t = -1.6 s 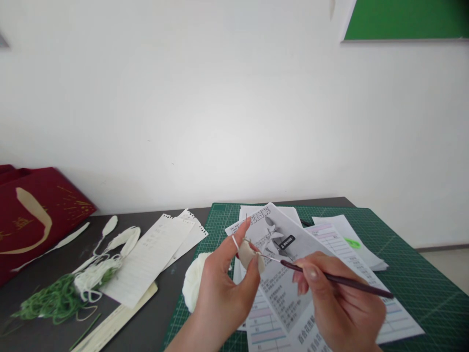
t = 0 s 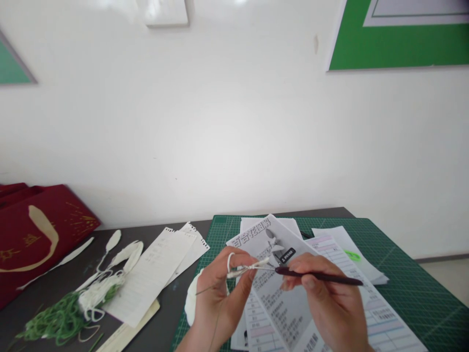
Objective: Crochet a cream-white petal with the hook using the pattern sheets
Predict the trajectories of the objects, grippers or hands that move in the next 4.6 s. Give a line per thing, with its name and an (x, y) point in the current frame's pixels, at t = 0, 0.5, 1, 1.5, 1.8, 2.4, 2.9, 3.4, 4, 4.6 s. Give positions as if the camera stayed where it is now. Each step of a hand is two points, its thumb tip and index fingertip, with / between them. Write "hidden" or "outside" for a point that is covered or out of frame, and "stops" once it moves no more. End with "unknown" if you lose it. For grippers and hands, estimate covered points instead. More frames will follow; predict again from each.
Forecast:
dark-handled crochet hook: (308, 275) (319, 285) (325, 292) (310, 270) (304, 267) (312, 272) (318, 277) (320, 271) (336, 328) (307, 263)
cream-white crocheted petal: (250, 268) (247, 271) (249, 273) (264, 306) (268, 317) (266, 319) (268, 319) (267, 304) (261, 289) (262, 289)
left hand: (255, 270)/(261, 270) (251, 274)/(258, 273) (253, 281)/(262, 275) (274, 306)/(270, 302) (274, 317)/(272, 308) (272, 315)/(271, 305) (275, 316)/(273, 304) (277, 298)/(272, 304) (266, 288)/(265, 290) (267, 290)/(265, 290)
right hand: (307, 277)/(298, 272) (312, 287)/(301, 281) (310, 292)/(300, 283) (307, 255)/(307, 278) (300, 247)/(303, 272) (310, 257)/(311, 280) (319, 260)/(318, 287) (318, 255)/(321, 284) (305, 307)/(302, 310) (305, 247)/(306, 267)

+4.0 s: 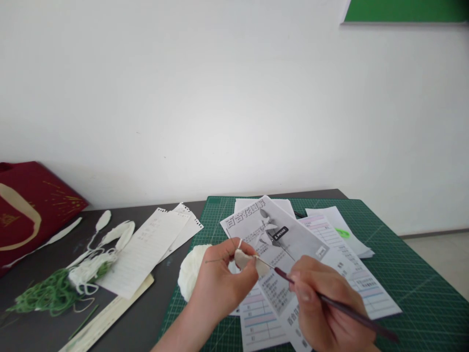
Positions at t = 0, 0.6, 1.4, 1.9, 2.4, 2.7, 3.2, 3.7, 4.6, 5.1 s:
dark-handled crochet hook: (326, 300) (299, 239) (305, 242) (311, 250) (291, 237) (277, 237) (274, 236) (274, 238) (298, 241) (301, 248)
cream-white crocheted petal: (252, 264) (252, 265) (254, 267) (252, 264) (252, 267) (255, 255) (252, 248) (253, 250) (266, 259) (273, 275)
left hand: (257, 263)/(255, 265) (257, 265)/(256, 265) (258, 258)/(255, 259) (256, 256)/(253, 256) (254, 261)/(253, 261) (254, 246)/(253, 245) (255, 246)/(230, 203) (252, 245)/(209, 204) (214, 224)/(224, 234) (274, 272)/(264, 285)
right hand: (296, 280)/(293, 284) (299, 224)/(298, 243) (307, 231)/(301, 247) (305, 246)/(296, 256) (290, 222)/(289, 240) (280, 225)/(274, 232) (278, 233)/(272, 231) (275, 237)/(268, 233) (282, 247)/(286, 238) (285, 257)/(293, 249)

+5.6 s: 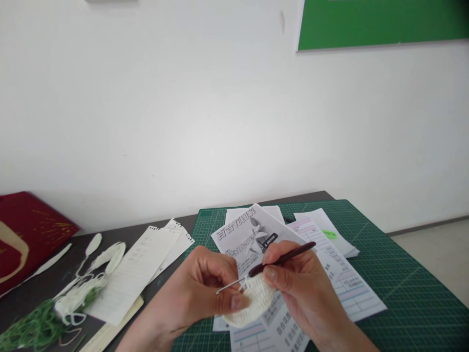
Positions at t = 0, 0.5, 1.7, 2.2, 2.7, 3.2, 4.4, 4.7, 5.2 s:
dark-handled crochet hook: (274, 262) (279, 258) (270, 266) (269, 266) (289, 258) (286, 252) (283, 259) (284, 257) (273, 243)
cream-white crocheted petal: (251, 301) (253, 298) (244, 313) (243, 311) (247, 266) (246, 258) (241, 263) (241, 259) (241, 255)
left hand: (251, 302)/(242, 313) (215, 282)/(215, 300) (176, 232)/(191, 239) (216, 244)/(213, 296) (241, 286)/(239, 221) (249, 246)/(230, 215) (219, 246)/(224, 228) (236, 254)/(224, 222) (245, 250)/(231, 222)
right hand: (266, 274)/(272, 260) (268, 270)/(275, 259) (258, 282)/(264, 268) (259, 281)/(265, 268) (272, 261)/(282, 258) (267, 254)/(275, 245) (267, 262)/(271, 255) (268, 259)/(272, 256) (276, 239)/(269, 234)

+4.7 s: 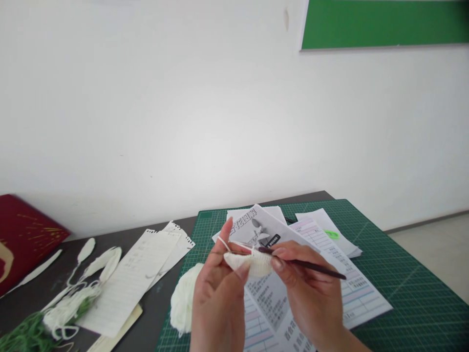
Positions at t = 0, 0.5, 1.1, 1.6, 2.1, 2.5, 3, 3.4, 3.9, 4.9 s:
dark-handled crochet hook: (295, 261) (282, 246) (270, 242) (276, 251) (276, 254) (274, 243) (275, 242) (275, 241) (280, 243) (276, 240)
cream-white crocheted petal: (250, 264) (249, 260) (242, 253) (241, 249) (240, 248) (240, 253) (240, 256) (239, 257) (236, 255) (237, 270)
left hand: (244, 259)/(229, 225) (254, 255)/(237, 225) (245, 248)/(229, 212) (247, 248)/(227, 215) (248, 249)/(221, 216) (250, 252)/(219, 215) (252, 254)/(222, 217) (251, 255)/(221, 218) (246, 254)/(242, 253) (250, 270)/(235, 228)
right hand: (277, 264)/(283, 260) (285, 242)/(277, 237) (269, 241)/(268, 235) (263, 253)/(269, 243) (262, 255)/(268, 245) (270, 244)/(270, 238) (271, 240)/(268, 236) (273, 238)/(270, 236) (272, 244)/(270, 238) (280, 235)/(274, 237)

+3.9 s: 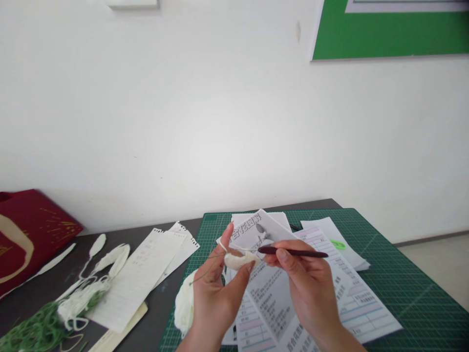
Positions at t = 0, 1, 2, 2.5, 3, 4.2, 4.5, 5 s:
dark-handled crochet hook: (286, 251) (283, 248) (307, 266) (299, 308) (283, 303) (288, 304) (259, 286) (259, 282)
cream-white crocheted petal: (242, 260) (244, 275) (244, 275) (244, 270) (240, 261) stops
left hand: (252, 259)/(248, 259) (256, 276)/(242, 233) (259, 275)/(242, 234) (258, 267)/(242, 233) (251, 257)/(241, 230) (245, 262)/(225, 228) (244, 264)/(221, 224) (244, 262)/(219, 219)
right hand: (279, 252)/(276, 246) (287, 243)/(280, 245) (302, 270)/(294, 265) (282, 295)/(263, 289) (272, 293)/(253, 287) (275, 291)/(260, 289) (274, 310)/(258, 302) (277, 306)/(258, 300)

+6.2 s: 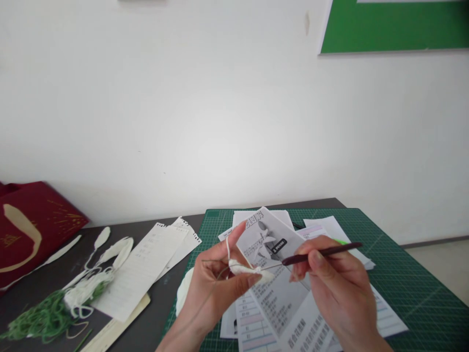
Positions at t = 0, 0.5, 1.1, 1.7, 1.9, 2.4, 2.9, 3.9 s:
dark-handled crochet hook: (314, 254) (288, 248) (293, 258) (297, 276) (300, 272) (308, 270) (301, 258) (302, 269)
cream-white crocheted petal: (251, 273) (244, 261) (244, 260) (240, 263) (242, 269) (243, 284) (245, 285) (244, 269)
left hand: (262, 270)/(244, 226) (252, 261)/(235, 229) (251, 261)/(235, 231) (246, 262)/(232, 219) (246, 266)/(231, 221) (243, 287)/(242, 231) (254, 292)/(249, 239) (247, 266)/(242, 224)
right hand: (313, 254)/(303, 256) (290, 243)/(281, 246) (285, 254)/(278, 247) (284, 280)/(281, 274) (292, 275)/(287, 266) (304, 274)/(298, 266) (303, 255)/(297, 254) (291, 272)/(287, 266)

